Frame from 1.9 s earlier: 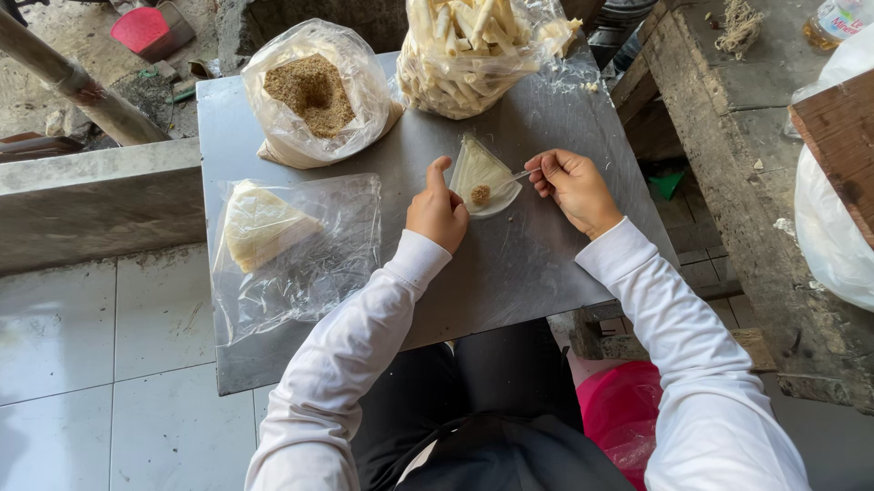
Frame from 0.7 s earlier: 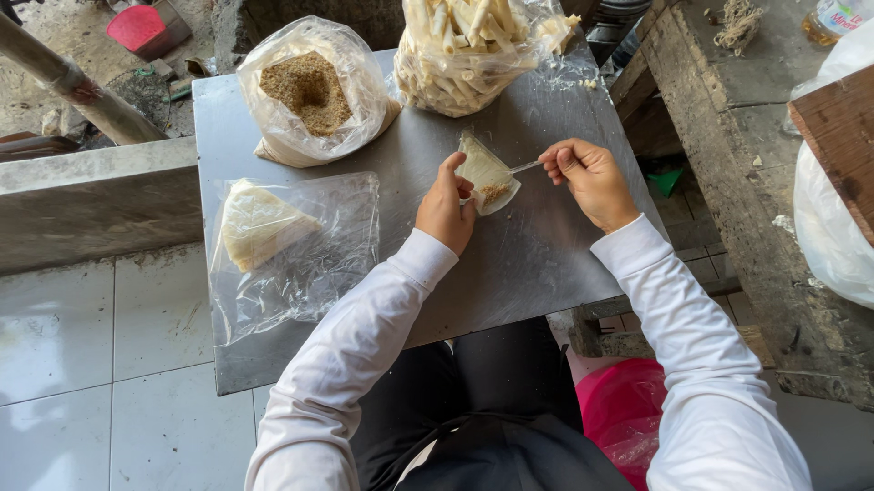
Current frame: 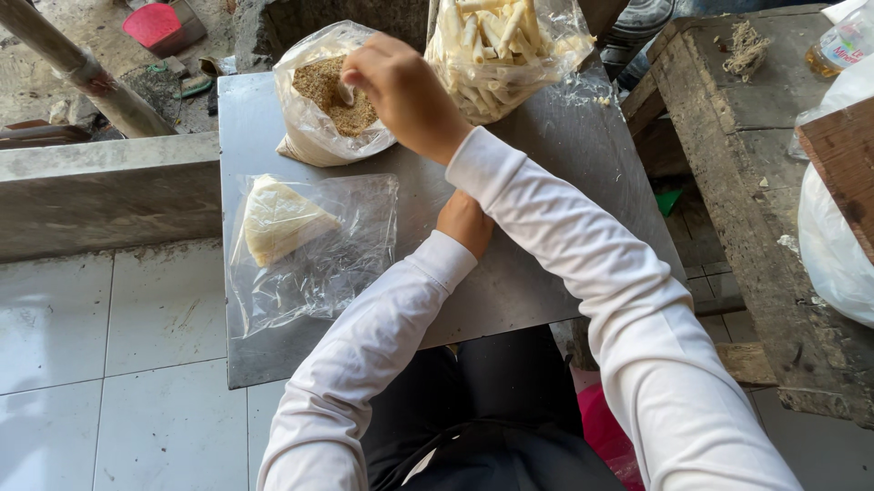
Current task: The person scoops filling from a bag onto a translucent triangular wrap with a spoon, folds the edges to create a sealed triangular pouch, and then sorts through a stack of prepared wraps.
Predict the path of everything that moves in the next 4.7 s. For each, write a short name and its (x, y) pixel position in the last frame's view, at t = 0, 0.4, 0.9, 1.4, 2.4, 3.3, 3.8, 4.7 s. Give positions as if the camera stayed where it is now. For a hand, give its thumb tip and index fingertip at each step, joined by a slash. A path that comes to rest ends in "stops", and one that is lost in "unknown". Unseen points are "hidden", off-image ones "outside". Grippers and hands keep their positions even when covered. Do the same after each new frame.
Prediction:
left hand: (492, 207)/(492, 177) (488, 206)/(484, 164) (496, 203)/(486, 162) (496, 203)/(490, 161) (496, 211)/(511, 179) (485, 199)/(490, 164) (492, 196)/(492, 171) (483, 189)/(477, 164)
right hand: (347, 77)/(352, 72) (420, 79)/(413, 50) (532, 195)/(540, 188) (515, 199)/(521, 189) (518, 205)/(505, 197) (506, 192)/(509, 182) (507, 187)/(514, 181) (498, 183)/(504, 177)

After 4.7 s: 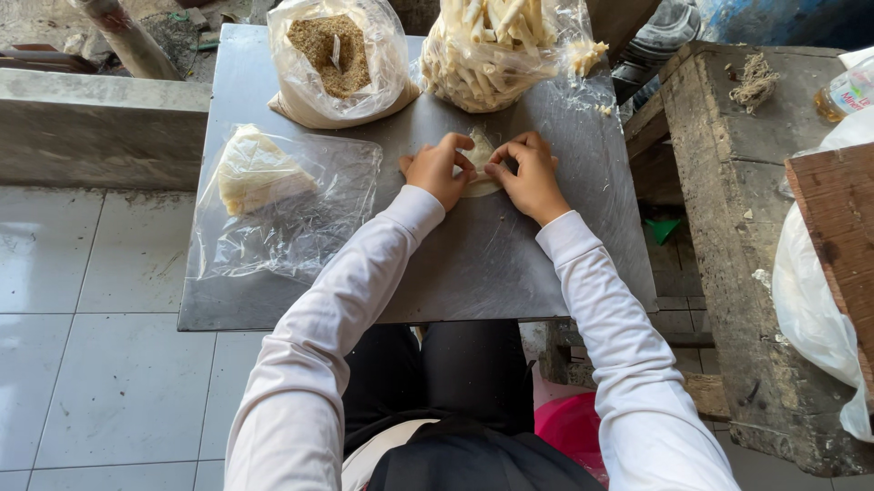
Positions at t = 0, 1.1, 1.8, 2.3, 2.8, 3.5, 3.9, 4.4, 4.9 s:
small clear plastic spoon: (336, 50) (336, 50) (336, 50) (336, 50) (336, 50) (336, 50) (336, 50) (354, 60) (361, 61)
translucent triangular wrap: (478, 161) (481, 152) (481, 158) (479, 160) (477, 151) (538, 15) hidden hidden hidden
left hand: (471, 171)/(469, 145) (471, 170)/(472, 150) (472, 176)/(472, 153) (473, 176)/(466, 132) (472, 165)/(466, 133) (455, 189)/(441, 159) (447, 183)/(443, 155) (449, 190)/(448, 182) (456, 187)/(451, 176)
right hand: (488, 170)/(495, 164) (490, 165)/(495, 159) (491, 176)/(496, 169) (489, 174)/(498, 167) (487, 145)/(502, 144) (545, 35)/(558, 43) (335, 55)/outside (339, 21)/(339, 36) (394, 37)/(374, 47)

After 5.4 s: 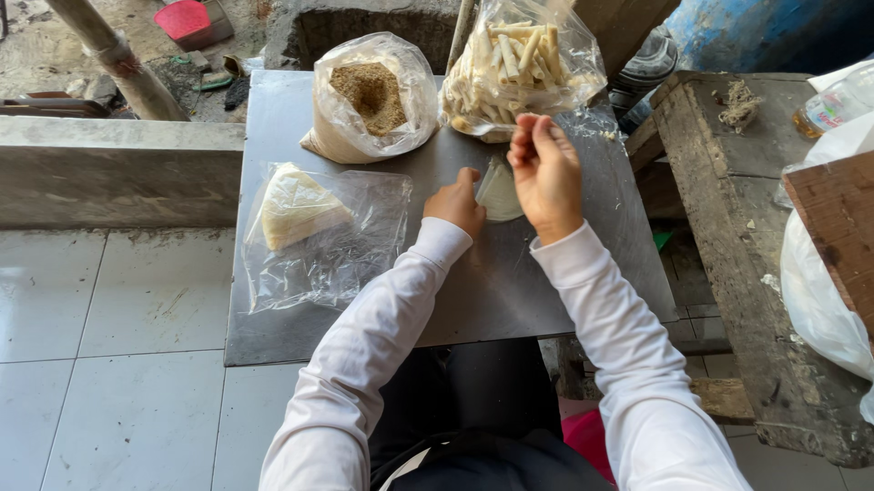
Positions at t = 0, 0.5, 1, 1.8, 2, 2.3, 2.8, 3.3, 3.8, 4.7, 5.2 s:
small clear plastic spoon: (492, 127) (523, 196) (521, 199) (487, 136) (394, 93) (386, 98) stops
translucent triangular wrap: (498, 191) (498, 191) (514, 192) (510, 191) (507, 198) (502, 208) (516, 187) (522, 190) (516, 185) stops
left hand: (477, 205)/(473, 176) (480, 208)/(479, 178) (489, 206)/(486, 175) (500, 195)/(494, 174) (485, 204)/(488, 180) (492, 206)/(495, 177) (501, 205)/(505, 180) (502, 208)/(510, 182) (500, 209)/(511, 181) (511, 202)/(511, 180) (507, 206)/(510, 176)
right hand: (545, 118)/(525, 121) (567, 180)/(552, 186) (560, 189)/(551, 193) (546, 136)/(522, 133) (420, 80)/(411, 81) (408, 106)/(402, 70) (536, 202)/(541, 194) (536, 200)/(540, 196) (522, 205)/(519, 195) (517, 201)/(516, 196) (514, 200)/(516, 193)

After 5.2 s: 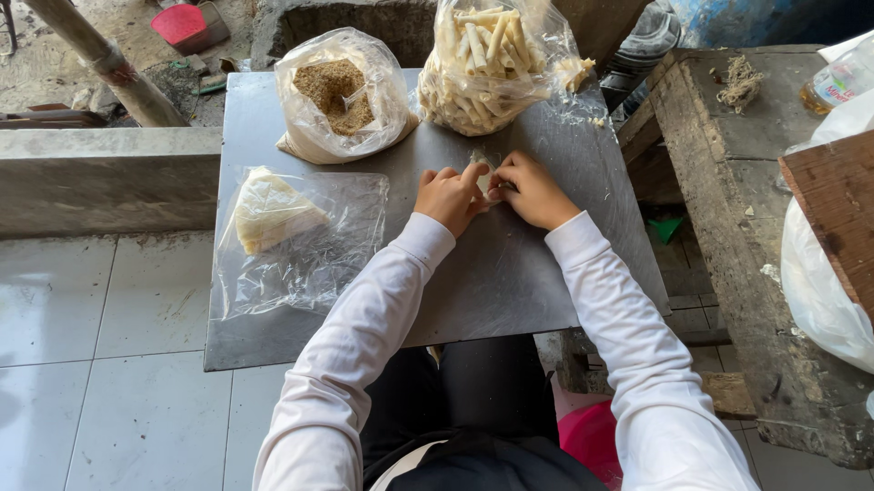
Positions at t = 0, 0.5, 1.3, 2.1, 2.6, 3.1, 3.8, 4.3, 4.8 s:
translucent triangular wrap: (482, 180) (476, 179) (479, 178) (480, 177) (480, 179) (478, 180) (472, 178) (437, 24) hidden
left hand: (485, 203)/(485, 172) (477, 196)/(458, 170) (471, 186)/(465, 158) (468, 186)/(471, 168) (468, 187)/(468, 167) (478, 204)/(463, 184) (466, 183)/(461, 162) (442, 205)/(443, 182) (460, 204)/(456, 191)
right hand: (492, 196)/(494, 188) (485, 194)/(494, 190) (489, 189)/(496, 182) (488, 191)/(492, 185) (487, 192)/(493, 186) (487, 199)/(493, 192) (481, 183)/(479, 174) (412, 36)/(443, 8) (351, 81)/(347, 92)

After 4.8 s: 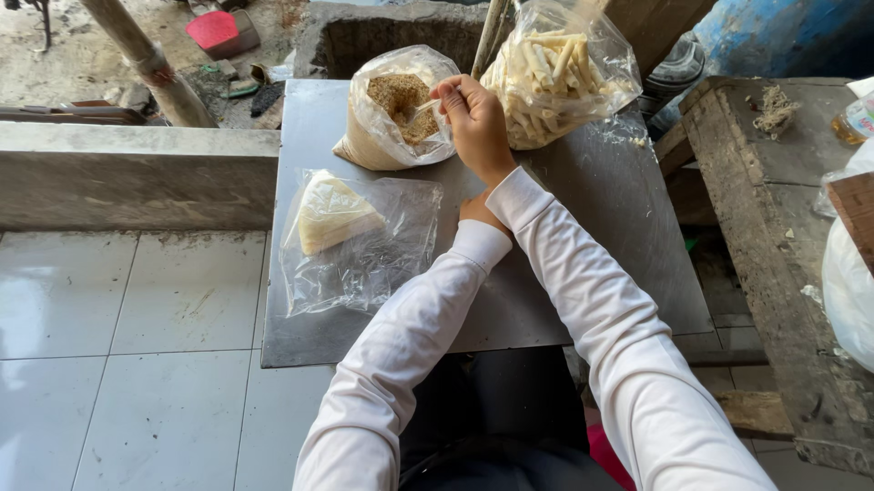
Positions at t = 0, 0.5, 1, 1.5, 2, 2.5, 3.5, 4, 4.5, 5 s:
small clear plastic spoon: (425, 106) (438, 100) (556, 178) (545, 196) (549, 167) (426, 119) (560, 186) (563, 200) (423, 100) (425, 107)
left hand: (515, 212)/(511, 199) (516, 203)/(511, 197) (508, 208)/(506, 170) (510, 206)/(509, 168) (508, 206)/(507, 168) (515, 206)/(509, 199) (511, 205)/(509, 167) (509, 196)/(510, 168) (524, 197)/(524, 183) (529, 205)/(520, 165)
right hand: (442, 88)/(434, 99) (495, 92)/(478, 94) (619, 168)/(601, 171) (592, 182)/(579, 188) (608, 162)/(590, 166) (440, 106)/(443, 107) (617, 180)/(602, 182) (604, 199)/(592, 201) (445, 96)/(444, 93) (575, 166)/(578, 161)

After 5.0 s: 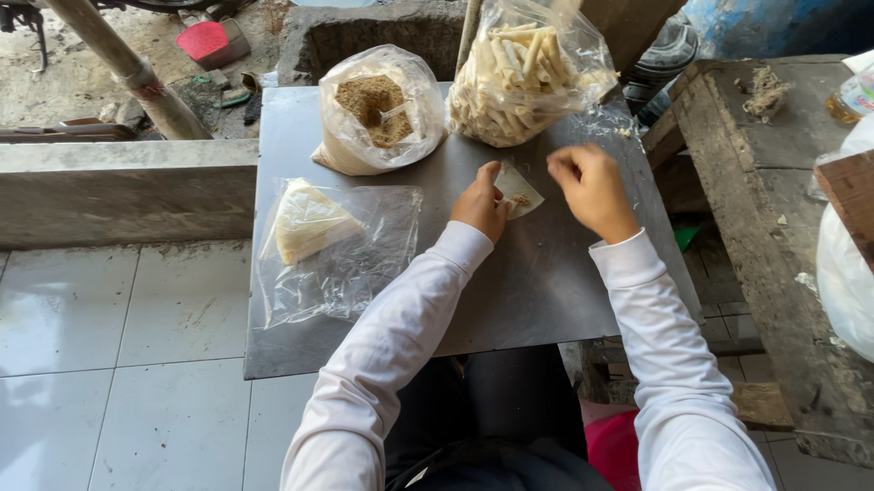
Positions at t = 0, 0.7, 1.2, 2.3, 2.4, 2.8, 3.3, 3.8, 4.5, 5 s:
translucent triangular wrap: (515, 192) (518, 188) (516, 187) (517, 190) (516, 190) (515, 181) (510, 183) (511, 177) stops
left hand: (508, 203)/(496, 164) (512, 203)/(504, 165) (508, 205)/(505, 165) (504, 226)/(525, 184) (508, 222)/(527, 190) (515, 201)/(515, 175) (507, 193)/(502, 165) (510, 192)/(505, 170) (502, 182)/(495, 162) (500, 176)/(500, 161)
right hand: (548, 162)/(552, 157) (532, 199)/(537, 189) (528, 206)/(526, 191) (529, 219)/(523, 204) (528, 221)/(520, 205) (520, 199)/(522, 193) (514, 193)/(523, 184) (517, 190)/(525, 187) (513, 183)/(520, 181) (515, 179)/(519, 175)

